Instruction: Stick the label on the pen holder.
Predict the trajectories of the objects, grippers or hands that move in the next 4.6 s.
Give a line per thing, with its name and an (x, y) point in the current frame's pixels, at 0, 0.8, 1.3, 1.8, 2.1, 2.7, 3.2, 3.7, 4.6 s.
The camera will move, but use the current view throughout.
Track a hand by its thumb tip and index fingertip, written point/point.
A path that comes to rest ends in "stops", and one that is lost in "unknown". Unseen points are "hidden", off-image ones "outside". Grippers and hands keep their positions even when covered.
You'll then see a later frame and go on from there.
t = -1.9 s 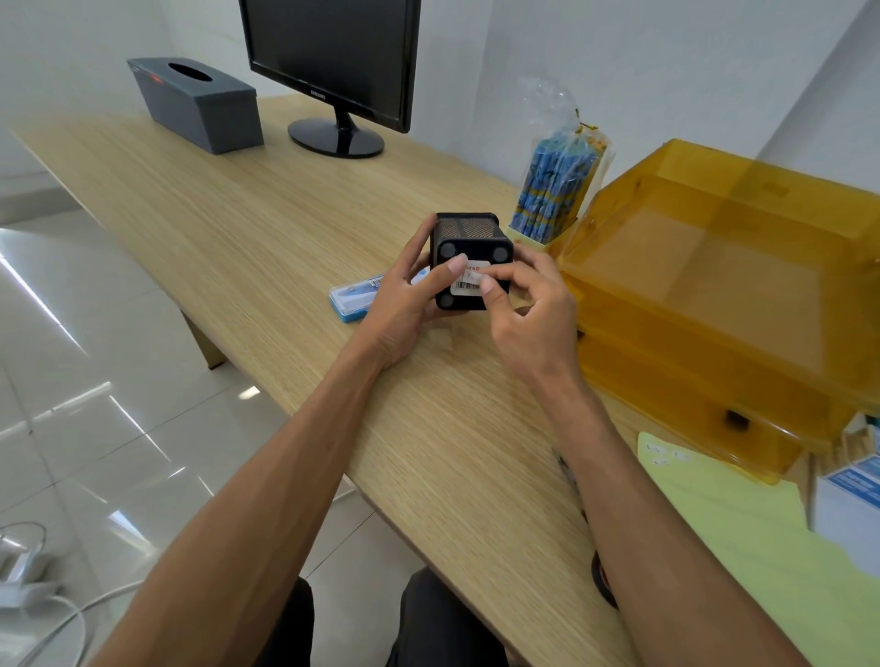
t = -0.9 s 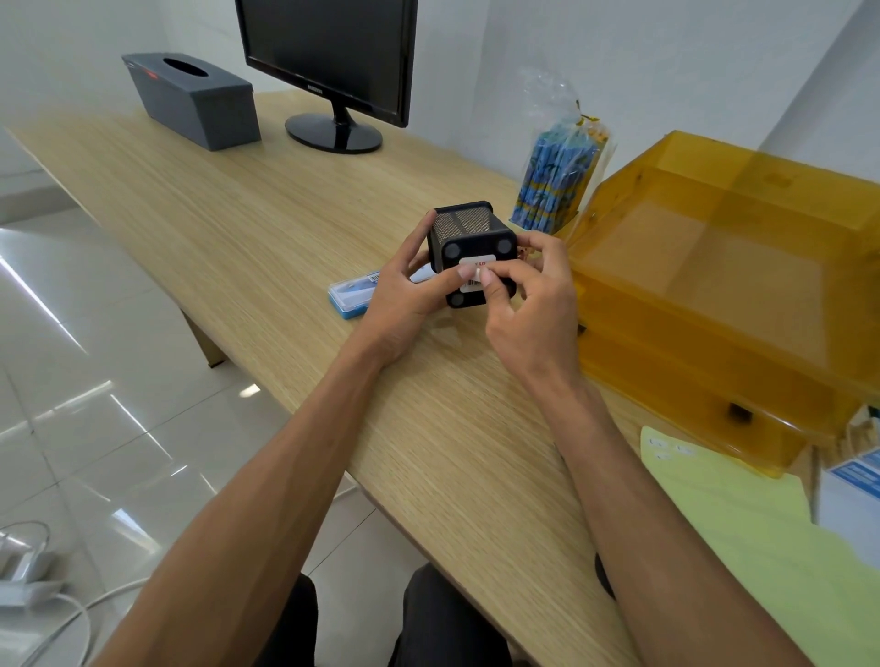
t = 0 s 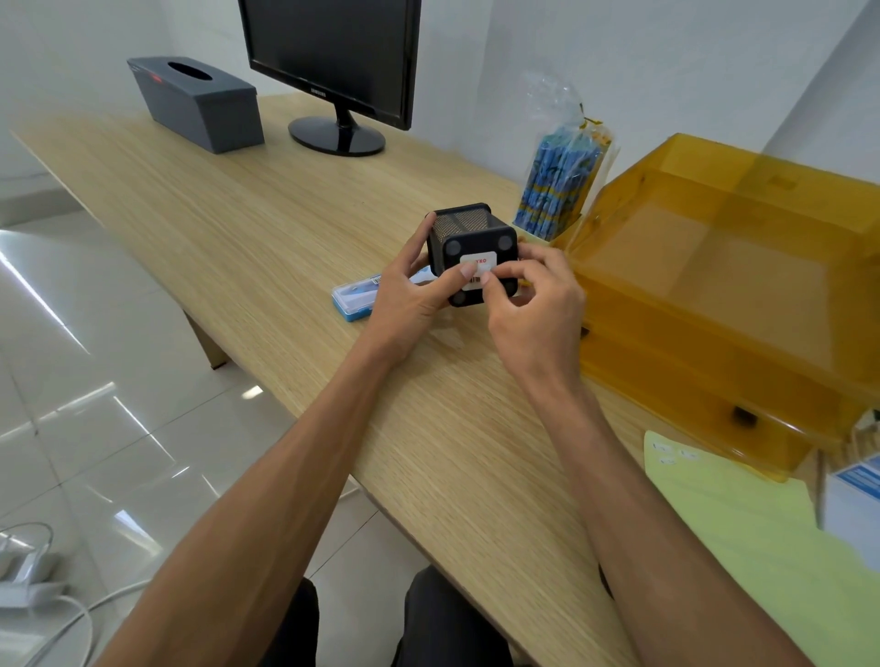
black mesh pen holder: (472, 253) (484, 260) (477, 258) (484, 265) stops
left hand: (476, 270)/(436, 217) (467, 256)/(449, 223) (462, 252)/(447, 220) (469, 257)/(449, 226) (471, 257)/(451, 227) (485, 283)/(456, 230) (484, 286)/(456, 228) (483, 286)/(456, 228) (482, 292)/(456, 233)
right hand: (489, 267)/(495, 265) (498, 266)/(505, 269) (490, 272)/(495, 275) (494, 276)/(499, 277) (494, 276)/(497, 277) (497, 273)/(502, 275) (499, 273)/(501, 273) (493, 269)/(528, 247) (506, 275)/(533, 246)

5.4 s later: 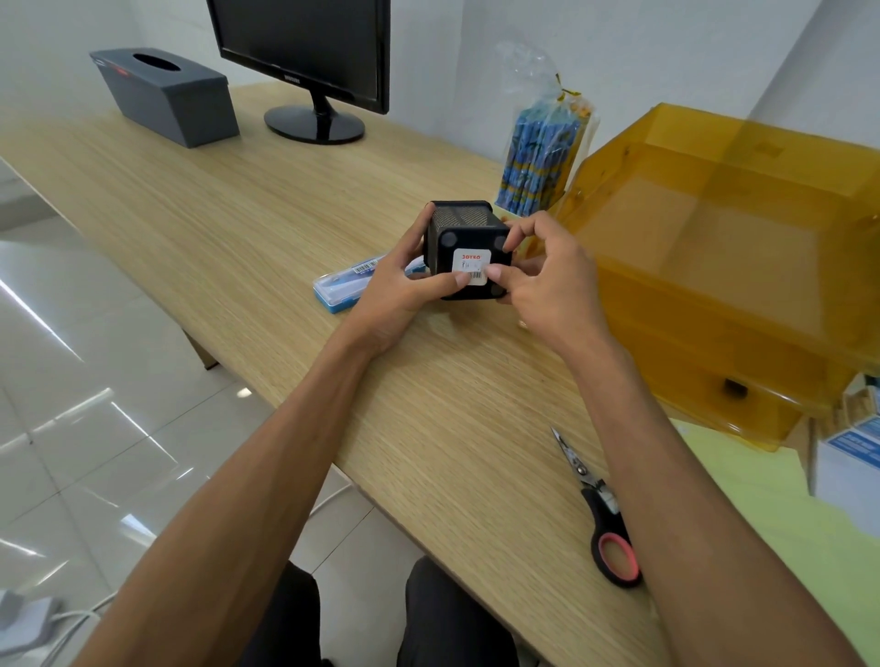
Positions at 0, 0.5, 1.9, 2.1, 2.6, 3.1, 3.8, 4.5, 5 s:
black mesh pen holder: (466, 250) (462, 247) (436, 288) (430, 290) (437, 282) (430, 293) (435, 296) (428, 159) (449, 164)
left hand: (465, 282)/(434, 214) (463, 267)/(431, 206) (427, 279)/(405, 225) (414, 252)/(403, 219) (411, 260)/(416, 245) (388, 281)/(401, 249) (396, 267)/(417, 257) (395, 127)/(405, 124) (425, 151)/(436, 152)
right hand: (486, 264)/(509, 247) (476, 264)/(503, 250) (431, 324)/(481, 234) (422, 343)/(452, 245) (418, 339)/(451, 254) (405, 342)/(450, 281) (418, 345)/(460, 297) (410, 182)/(434, 173) (416, 167)/(452, 161)

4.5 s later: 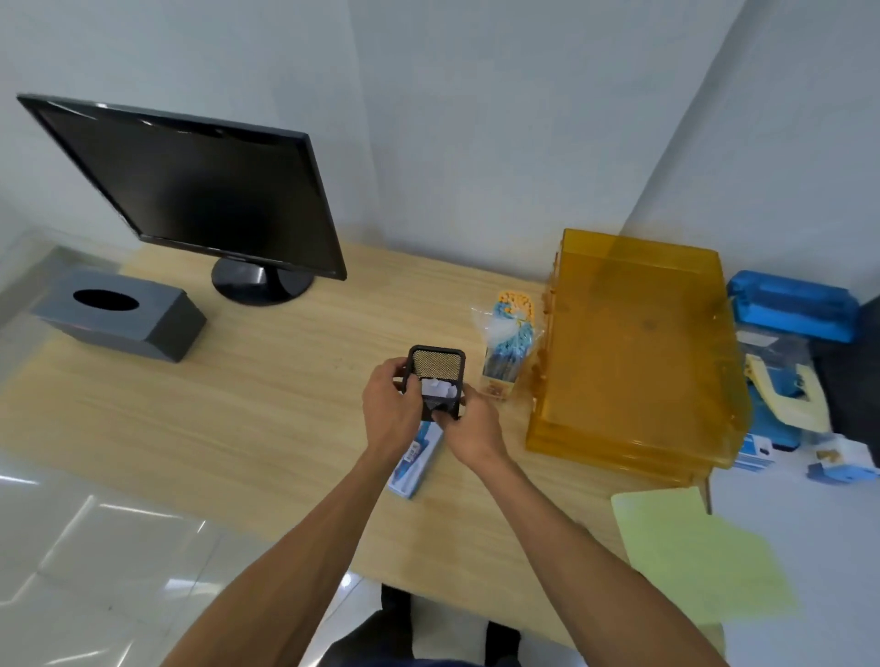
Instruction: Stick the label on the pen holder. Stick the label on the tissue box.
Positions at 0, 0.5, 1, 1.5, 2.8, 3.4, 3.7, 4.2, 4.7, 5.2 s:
black mesh pen holder: (436, 381) (438, 351) stops
black and red scissors: (612, 572) (612, 572) (612, 572) (612, 572) (592, 566) (514, 512) (480, 493) (472, 502) (475, 486) (475, 486)
yellow-green label backing sheet: (701, 556) (701, 556) (701, 556) (701, 556) (701, 556) (701, 556) (701, 556) (701, 556) (673, 558) (671, 577)
left hand: (408, 374)/(409, 360) (416, 345)/(419, 333) (427, 342)/(421, 337) (447, 379)/(446, 400) (554, 543)/(558, 536) (500, 483)/(489, 465) (476, 469)/(480, 443) (478, 469)/(489, 444) (554, 526)/(592, 501) (579, 534)/(603, 518)
right hand: (435, 411)/(442, 386) (424, 379)/(441, 353) (442, 397)/(461, 365) (477, 437)/(468, 422) (593, 572)/(596, 557) (517, 524)/(515, 509) (493, 533)/(484, 506) (575, 511)/(579, 500) (591, 530)/(598, 528) (636, 514)/(637, 504)

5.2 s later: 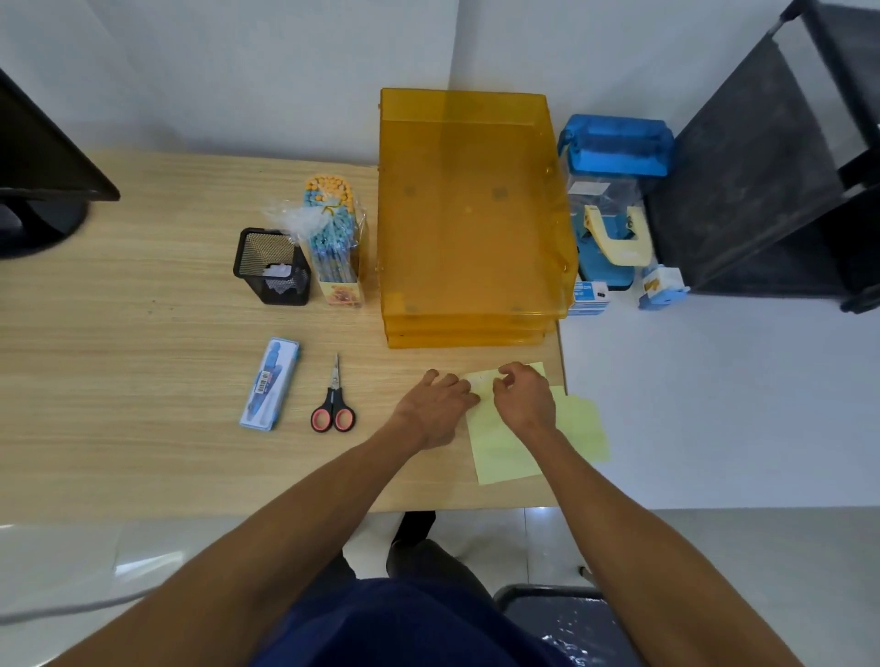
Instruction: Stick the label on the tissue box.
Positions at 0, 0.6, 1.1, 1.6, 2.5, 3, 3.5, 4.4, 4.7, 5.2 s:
black and red scissors: (334, 400) (334, 400) (334, 400) (334, 400) (334, 400) (334, 403) (359, 400) (344, 395) stops
small white handwritten label: hidden (482, 378) (482, 379) (490, 380) (348, 378) (349, 380) (375, 401) (352, 401) stops
left hand: (449, 413)/(471, 393) (450, 408)/(474, 393) (450, 409)/(474, 391) (452, 410)/(473, 392) (344, 374)/(348, 385) (336, 385)/(334, 368) (340, 408)/(377, 370) (313, 424)/(335, 413) (309, 426)/(336, 412) (314, 425)/(346, 401)
right hand: (498, 380)/(500, 371) (487, 379)/(487, 373) (490, 384)/(488, 375) (499, 386)/(493, 379) (352, 375)/(351, 379) (361, 379)/(355, 384) (384, 401)/(380, 408) (360, 400)/(361, 405) stops

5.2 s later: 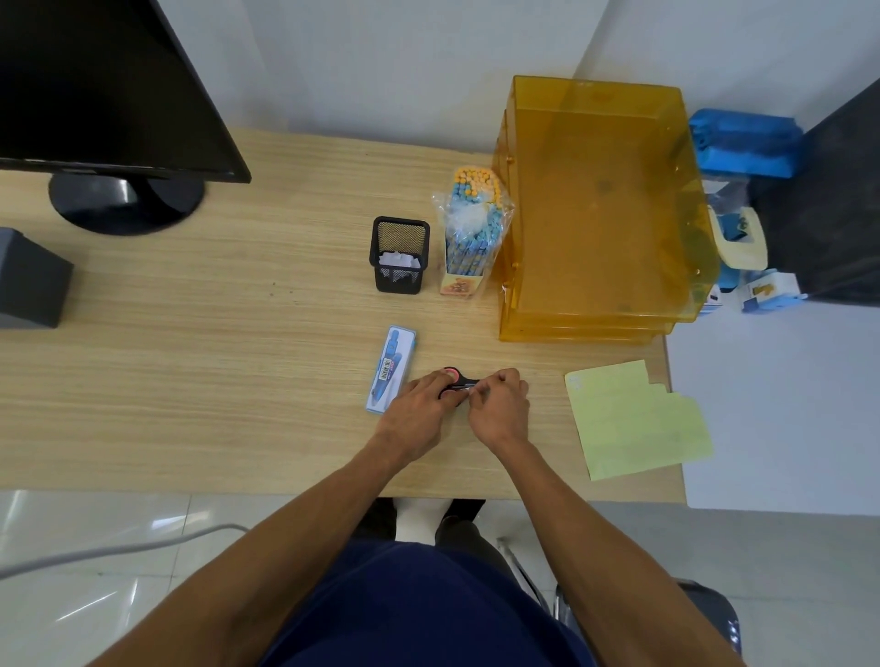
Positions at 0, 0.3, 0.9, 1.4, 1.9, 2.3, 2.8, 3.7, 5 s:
black and red scissors: (462, 384) (463, 383) (465, 385) (465, 383) (466, 385) (466, 382) (466, 382) (478, 393) (496, 397)
small white handwritten label: (466, 389) (467, 389) (469, 390) (468, 390) (466, 389) (470, 388) (470, 388) (481, 397) (498, 400)
left hand: (433, 413)/(463, 391) (430, 410)/(463, 389) (423, 409)/(459, 389) (424, 415)/(456, 393) (428, 417)/(455, 397) (428, 411)/(458, 396) (433, 413)/(458, 398) (470, 394)/(469, 381) (493, 408)/(489, 387)
right hand: (475, 389)/(476, 393) (476, 392)/(474, 393) (486, 388)/(482, 381) (474, 386)/(481, 383) (483, 383)/(481, 384) (476, 389)/(482, 383) (477, 390)/(483, 383) (514, 403)/(514, 397) (505, 394)/(520, 384)

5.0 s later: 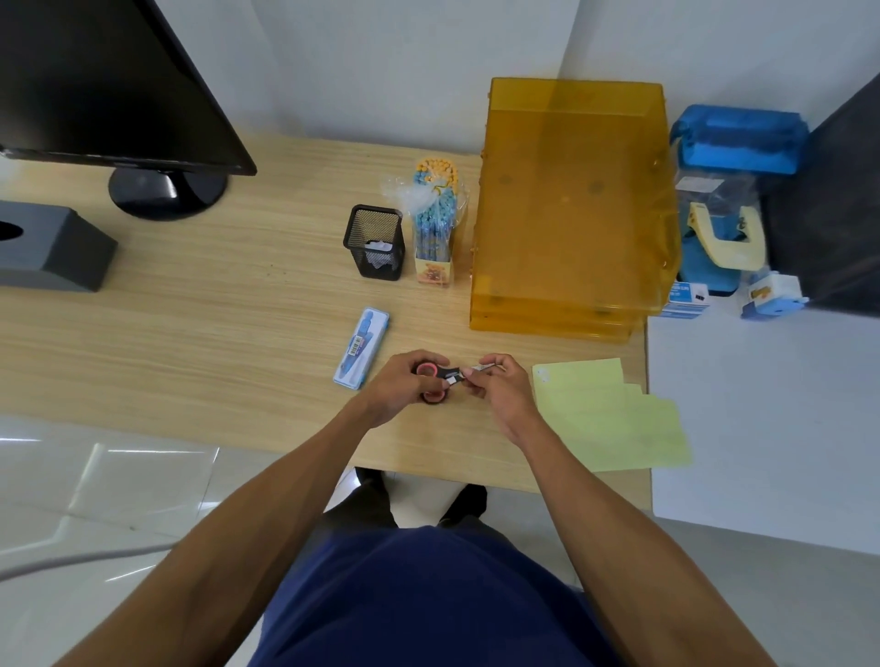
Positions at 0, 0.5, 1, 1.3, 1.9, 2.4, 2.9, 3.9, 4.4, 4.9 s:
black and red scissors: (451, 377) (367, 271) (367, 192) (371, 205) (355, 212) (360, 221) (361, 226) (355, 231) stops
blue and white pen box: (362, 348) (362, 348) (362, 348) (362, 348) (362, 348) (362, 348) (362, 348) (362, 348) (361, 342) (324, 268)
small white handwritten label: (451, 380) (361, 275) (360, 192) (365, 204) hidden hidden hidden hidden hidden hidden
left hand: (444, 386)/(445, 366) (361, 260)/(362, 257) (344, 211)/(344, 201) (350, 233)/(356, 205) (342, 233)/(356, 207) (343, 229)/(349, 204) (343, 234)/(349, 205) (350, 293)/(352, 298) (352, 315)/(363, 304) (323, 271)/(347, 285)
right hand: (459, 375)/(476, 366) (355, 287)/(359, 292) (356, 204)/(363, 207) (364, 211)/(369, 214) (362, 207)/(366, 217) (379, 215)/(378, 210) (381, 213)/(381, 203) (386, 318)/(388, 316) (360, 315)/(366, 321) (336, 246)/(341, 255)

